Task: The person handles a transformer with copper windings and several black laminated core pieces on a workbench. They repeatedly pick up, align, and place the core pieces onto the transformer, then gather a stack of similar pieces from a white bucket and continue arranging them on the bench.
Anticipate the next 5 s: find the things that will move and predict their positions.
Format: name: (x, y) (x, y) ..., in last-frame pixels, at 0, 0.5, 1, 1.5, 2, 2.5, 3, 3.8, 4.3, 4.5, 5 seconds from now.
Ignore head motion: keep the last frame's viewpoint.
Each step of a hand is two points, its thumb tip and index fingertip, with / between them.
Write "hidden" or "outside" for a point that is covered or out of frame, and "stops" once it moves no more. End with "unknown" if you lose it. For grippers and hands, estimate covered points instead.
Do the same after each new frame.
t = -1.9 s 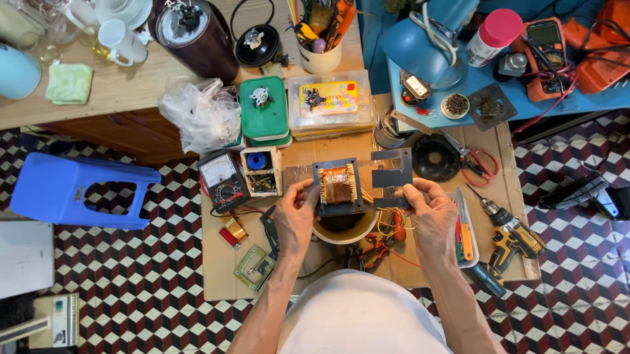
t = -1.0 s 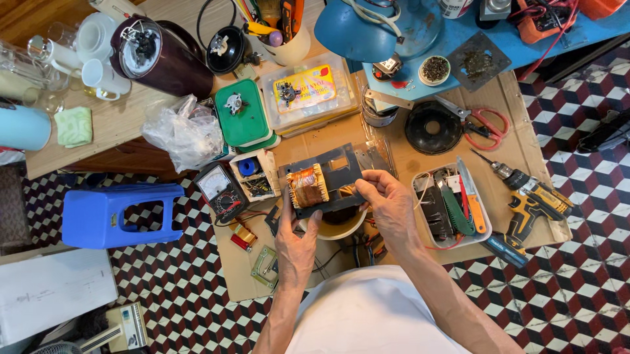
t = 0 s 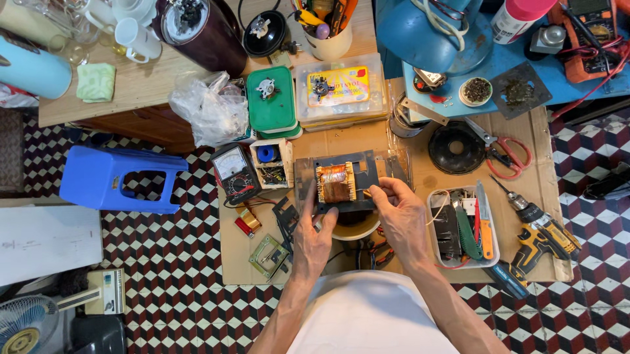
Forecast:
black E-shaped core lamination: hidden hidden hidden hidden hidden (447, 225) (459, 237) (451, 238) (469, 240) (457, 252) (434, 254)
black E-shaped core lamination: hidden hidden hidden hidden hidden (449, 228) (464, 239) (503, 252) (497, 256) (473, 261) (487, 235)
left hand: (333, 210)/(313, 180) (337, 211)/(311, 181) (333, 211)/(310, 181) (336, 209)/(315, 181) (314, 214)/(286, 189) (334, 234)/(314, 204) (381, 267)/(381, 241) (437, 234)/(447, 240) (448, 225)/(453, 222) (428, 212)/(466, 232) (400, 237)/(419, 229)
right hand: (373, 188)/(373, 183) (363, 191)/(363, 193) (360, 189)/(362, 191) (362, 194)/(363, 175) (447, 234)/(465, 235) (453, 242)/(462, 237) (475, 249)/(474, 249) (517, 270)/(516, 268) (517, 277)/(504, 275) (497, 277)/(479, 276) (494, 264)/(486, 259)

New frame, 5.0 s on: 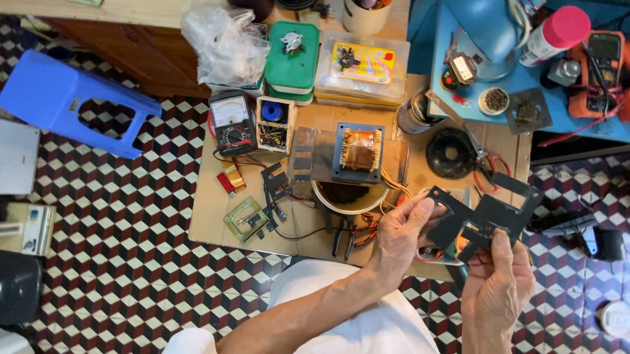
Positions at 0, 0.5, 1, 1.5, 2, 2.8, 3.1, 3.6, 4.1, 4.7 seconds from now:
black E-shaped core lamination: (455, 225) (397, 251) (309, 156) (341, 160) (338, 158) (334, 154) hidden hidden hidden hidden
black E-shaped core lamination: (502, 214) (466, 188) (493, 148) (489, 150) (461, 158) (423, 161) (402, 155) (384, 151) (382, 150) (376, 150)
left hand: (426, 206)/(441, 203) (378, 247)/(389, 236) (294, 161)/(298, 159) (323, 159)/(327, 154) (326, 161)/(327, 152) (329, 169)/(322, 145) (334, 170)/(327, 141) (357, 177)/(330, 140) stops
right hand: (504, 240)/(497, 236) (484, 212)/(478, 209) (507, 185)/(500, 183) (510, 184)/(502, 179) (478, 185)/(471, 180) (435, 183)/(438, 166) (418, 173)/(416, 160) (405, 168)/(401, 154) (398, 165)/(394, 152) (375, 166)/(383, 141)

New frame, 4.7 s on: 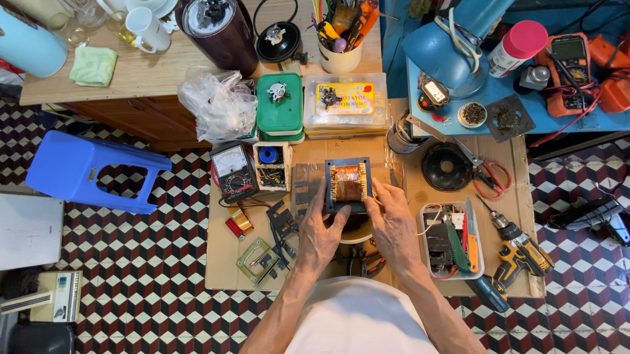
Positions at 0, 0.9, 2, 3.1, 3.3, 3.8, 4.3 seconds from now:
black E-shaped core lamination: hidden hidden (463, 240) (310, 194) (318, 189) (326, 186) (331, 189)
black E-shaped core lamination: hidden hidden (468, 255) (464, 224) (459, 220) (448, 219) (424, 203)
left hand: (349, 208)/(324, 178) (351, 207)/(319, 177) (448, 236)/(459, 239) (293, 199)/(302, 198) (303, 191)/(310, 187) (313, 185)/(318, 179) (324, 190)/(323, 179)
right hand: (367, 199)/(372, 175) (449, 243)/(463, 242) (484, 269)/(477, 260) (484, 229)/(479, 229) (479, 227)/(473, 227) (466, 222)/(465, 226) (442, 219)/(437, 210)

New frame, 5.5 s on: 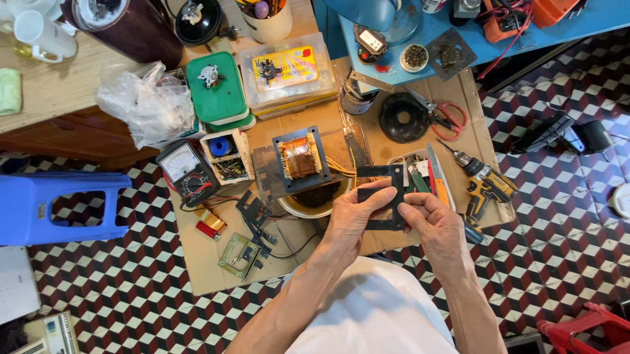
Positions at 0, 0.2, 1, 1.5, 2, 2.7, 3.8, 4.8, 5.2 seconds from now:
transformer with copper windings: (300, 158) (300, 158) (303, 152) (301, 155) (304, 154) (306, 151) (314, 141) (307, 150) (290, 160)
black E-shaped core lamination: (382, 197) (376, 197) (332, 143) (333, 148) (334, 146) (332, 146) (325, 143) hidden hidden
left hand: (387, 192)/(390, 182) (383, 190)/(385, 180) (292, 178)/(283, 160) (296, 180)/(280, 161) (297, 181)/(282, 161) (298, 179)/(282, 159) (309, 178)/(285, 158) (292, 178)/(283, 162) (283, 181)/(276, 164)
right hand: (403, 206)/(400, 200) (400, 210)/(395, 200) (354, 149)/(352, 144) (355, 152)/(350, 150) (352, 148)/(349, 146) (351, 152)/(348, 149) (332, 159)/(330, 134) (327, 163)/(327, 147) (323, 161)/(321, 149)

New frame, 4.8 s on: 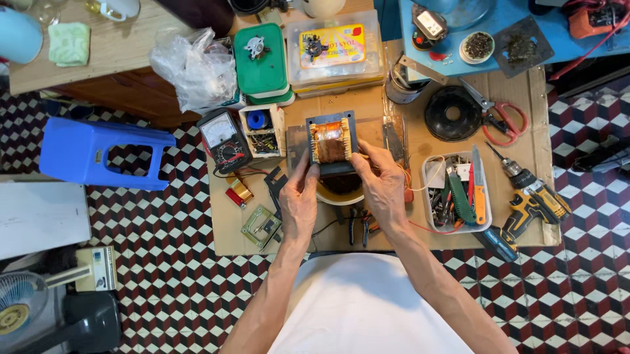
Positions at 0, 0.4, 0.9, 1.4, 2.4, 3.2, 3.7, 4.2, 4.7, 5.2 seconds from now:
black E-shaped core lamination: hidden hidden (243, 198) (243, 198) (274, 182) (291, 164) (293, 166) (281, 181) (277, 188) (277, 188)
left hand: (314, 167)/(308, 148) (305, 168)/(301, 150) (291, 221)/(298, 216) (304, 237)/(307, 235) (285, 182)/(282, 185) (292, 171)/(294, 169) (285, 172)/(289, 174) (278, 187)/(283, 187) (307, 166)/(294, 164) (288, 159)/(290, 159)
right hand: (354, 157)/(357, 139) (350, 154)/(351, 140) (405, 210)/(403, 200) (404, 223)/(400, 216) (429, 250)/(428, 245) (424, 252)/(421, 247) (423, 247)/(422, 242) (409, 242)/(408, 237) (431, 251)/(430, 246) (435, 263)/(435, 260)

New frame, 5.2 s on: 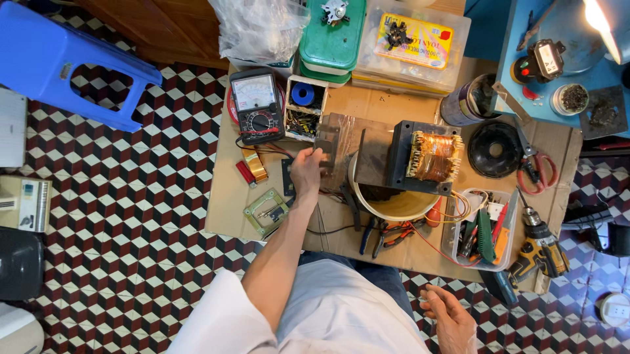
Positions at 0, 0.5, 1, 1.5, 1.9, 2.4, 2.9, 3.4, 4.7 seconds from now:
transformer with copper windings: (429, 157) (429, 157) (429, 157) (429, 157) (429, 157) (429, 157) (429, 157) (429, 157) (452, 171)
black E-shaped core lamination: (327, 148) (331, 200) (336, 227) (328, 220) (339, 216) (344, 238) (316, 188) hidden hidden
left hand: (320, 149)/(318, 147) (312, 207)/(321, 203) (311, 213)/(325, 219) (323, 217)/(338, 209) (322, 212)/(330, 203) (320, 214)/(325, 222) (303, 188)/(307, 181) (357, 147)/(357, 142) (406, 146)/(394, 139)
right hand: (434, 292)/(430, 288) (358, 228)/(349, 213) (359, 243)/(345, 233) (337, 262)/(342, 240) (410, 251)/(409, 236) (421, 274)/(416, 264) (458, 252)/(448, 242) (491, 184)/(488, 177) (489, 168)/(479, 167)

